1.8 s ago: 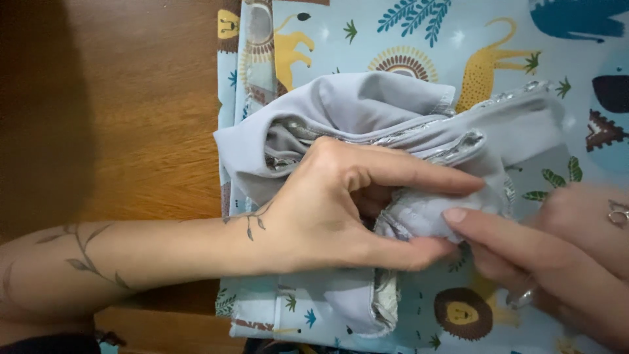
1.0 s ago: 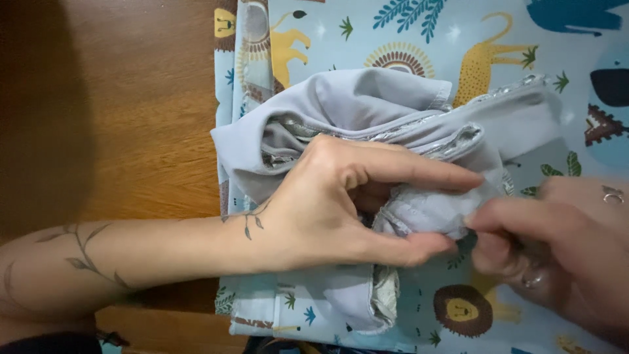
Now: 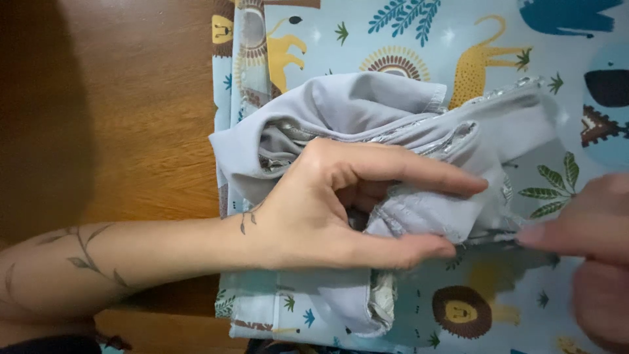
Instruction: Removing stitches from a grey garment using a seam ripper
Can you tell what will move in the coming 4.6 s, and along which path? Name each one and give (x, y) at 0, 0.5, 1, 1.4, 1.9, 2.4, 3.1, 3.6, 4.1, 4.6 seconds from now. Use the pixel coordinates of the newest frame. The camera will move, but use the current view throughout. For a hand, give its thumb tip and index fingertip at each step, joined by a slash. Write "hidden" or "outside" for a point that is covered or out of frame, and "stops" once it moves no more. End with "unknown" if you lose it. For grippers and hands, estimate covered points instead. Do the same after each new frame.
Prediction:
grey garment: (395, 132) (392, 133) (370, 116) (361, 106) (384, 138) (386, 139) (384, 139) (382, 129) (371, 132) (375, 131)
green-handled seam ripper: (550, 282) (561, 284) (549, 314) (532, 286) (564, 261) (530, 275) (563, 258) (532, 222) (579, 239) (608, 250)
left hand: (445, 255)/(472, 184) (441, 257)/(478, 181) (434, 194)/(467, 155) (453, 320)/(462, 167) (442, 246)/(453, 229) (442, 243)/(444, 230) (433, 261)/(442, 232) (421, 278)/(441, 269) (422, 260)/(434, 238) (423, 244)/(435, 222)
right hand: (568, 265)/(516, 220) (494, 239)/(473, 201) (457, 282)/(475, 233) (498, 253)/(472, 230) (508, 236)/(489, 226) (496, 250)/(476, 231) (501, 245)/(486, 246) (475, 238)/(465, 224) (511, 223)/(497, 214) (591, 235)/(527, 240)

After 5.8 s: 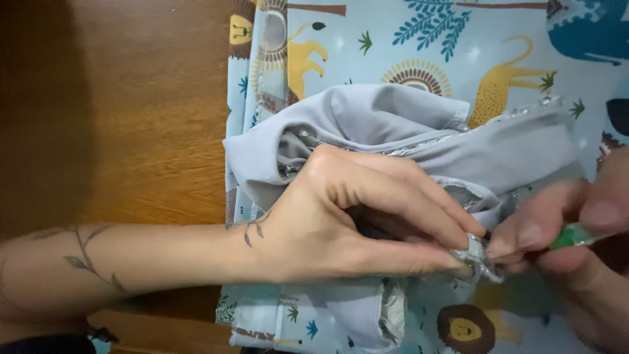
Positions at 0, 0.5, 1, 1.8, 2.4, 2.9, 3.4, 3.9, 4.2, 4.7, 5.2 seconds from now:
green-handled seam ripper: (564, 238) (589, 243) (582, 240) (590, 253) (579, 263) (566, 270) (570, 281) (549, 267) (585, 280) (579, 277) (572, 274)
left hand: (450, 273)/(464, 245) (456, 272)/(467, 250) (453, 272)/(467, 248) (452, 268)/(463, 246) (453, 265)/(463, 242) (450, 276)/(458, 247) (447, 270)/(454, 249) (447, 277)/(433, 261) stops
right hand: (551, 244)/(581, 211) (578, 245)/(604, 223) (566, 242)/(597, 221) (574, 250)/(597, 247) (548, 252)/(537, 240) (538, 264)/(532, 262) (600, 279)/(527, 264) (566, 265)/(543, 292) (563, 285)/(545, 266) (561, 275)/(543, 265) (556, 277)/(561, 288)

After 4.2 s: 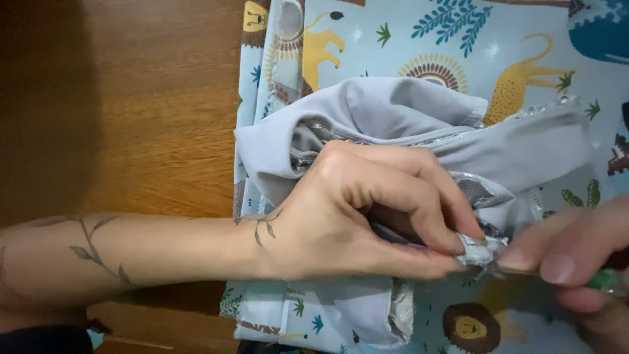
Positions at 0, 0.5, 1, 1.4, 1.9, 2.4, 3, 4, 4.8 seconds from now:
green-handled seam ripper: (597, 280) (590, 276) (585, 274) (618, 313) (587, 298) (578, 289) (617, 338) (564, 275) (556, 271)
left hand: (460, 268)/(447, 258) (462, 266)/(449, 256) (462, 266)/(450, 255) (460, 244)/(450, 230) (467, 259)/(462, 246) (471, 264)/(469, 251) (469, 265)/(458, 248) (466, 257)/(454, 253) (469, 256)/(443, 256)
right hand: (574, 285)/(555, 265) (571, 275)/(553, 265) (568, 276)/(573, 287) (589, 333)/(592, 325) (504, 270)/(499, 223) (502, 269)/(517, 270) (510, 301)/(513, 247) (492, 270)/(515, 276) (506, 274)/(542, 291)

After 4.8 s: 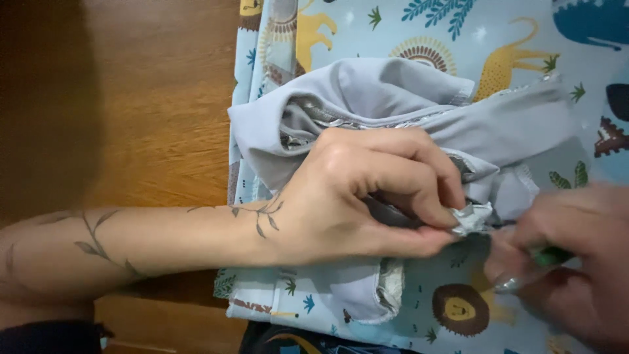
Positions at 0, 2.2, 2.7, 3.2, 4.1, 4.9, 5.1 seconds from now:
green-handled seam ripper: (545, 258) (581, 265) (539, 278) (514, 289) (467, 310) (528, 251) (526, 252)
left hand: (455, 230)/(430, 230) (450, 238)/(487, 210) (448, 245)/(483, 215) (450, 244)/(482, 211) (453, 234)/(487, 203) (452, 233)/(484, 194) (451, 234)/(484, 196)
right hand: (497, 261)/(532, 279) (594, 271)/(559, 254) (586, 314)/(535, 264) unknown

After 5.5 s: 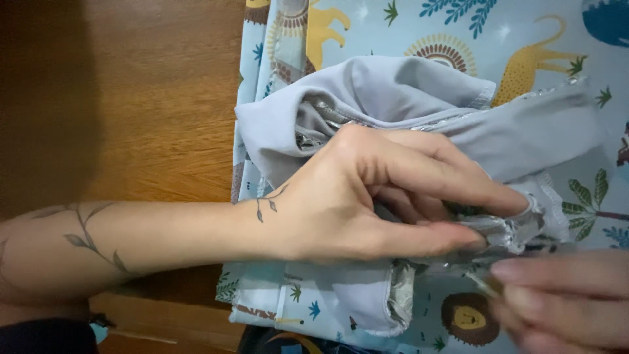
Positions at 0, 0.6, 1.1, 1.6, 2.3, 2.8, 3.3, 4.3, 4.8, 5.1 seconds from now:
green-handled seam ripper: (486, 286) (536, 253) (531, 252) (525, 259) (524, 252) (518, 254) (497, 252) (519, 244) hidden hidden
left hand: (474, 244)/(512, 201) (470, 244)/(511, 197) (471, 243)/(511, 200) (472, 245)/(513, 201) (471, 246)/(514, 200) (471, 246)/(515, 205) (468, 244)/(515, 212) (466, 240)/(525, 206) (476, 254)/(525, 199) (477, 256)/(528, 199)
right hand: (560, 348)/(512, 262) (528, 300)/(569, 303) (523, 298)/(566, 298) (516, 292)/(557, 294) (515, 293)/(553, 296) (520, 302)/(557, 300) (517, 321)/(522, 306) (526, 318)/(553, 297) (573, 321)/(536, 246) (543, 210)/(569, 276)

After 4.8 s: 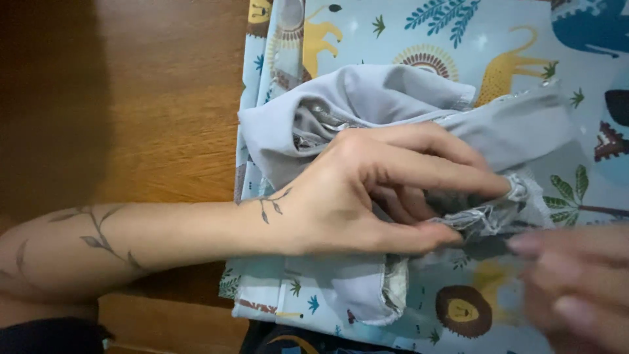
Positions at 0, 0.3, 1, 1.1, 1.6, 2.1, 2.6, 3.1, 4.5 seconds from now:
grey garment: (415, 114) (416, 113) (415, 112) (410, 112) (413, 112) (411, 109) (411, 106) (414, 112) (426, 133)
green-handled seam ripper: hidden hidden (624, 295) (613, 299) (587, 293) (582, 336) (606, 257) (624, 196) outside
left hand: (458, 240)/(498, 187) (458, 241)/(500, 187) (457, 236)/(495, 184) (453, 232)/(492, 182) (455, 223)/(497, 189) (450, 226)/(497, 183) (446, 221)/(502, 179) (454, 235)/(515, 196) (466, 244)/(502, 212)
right hand: (562, 313)/(525, 242) (529, 207)/(557, 270) (526, 272)/(531, 258) (494, 275)/(515, 217) (492, 256)/(498, 240) (480, 284)/(462, 242) (500, 311)/(478, 276) (526, 260)/(483, 228) (527, 259)/(503, 207)

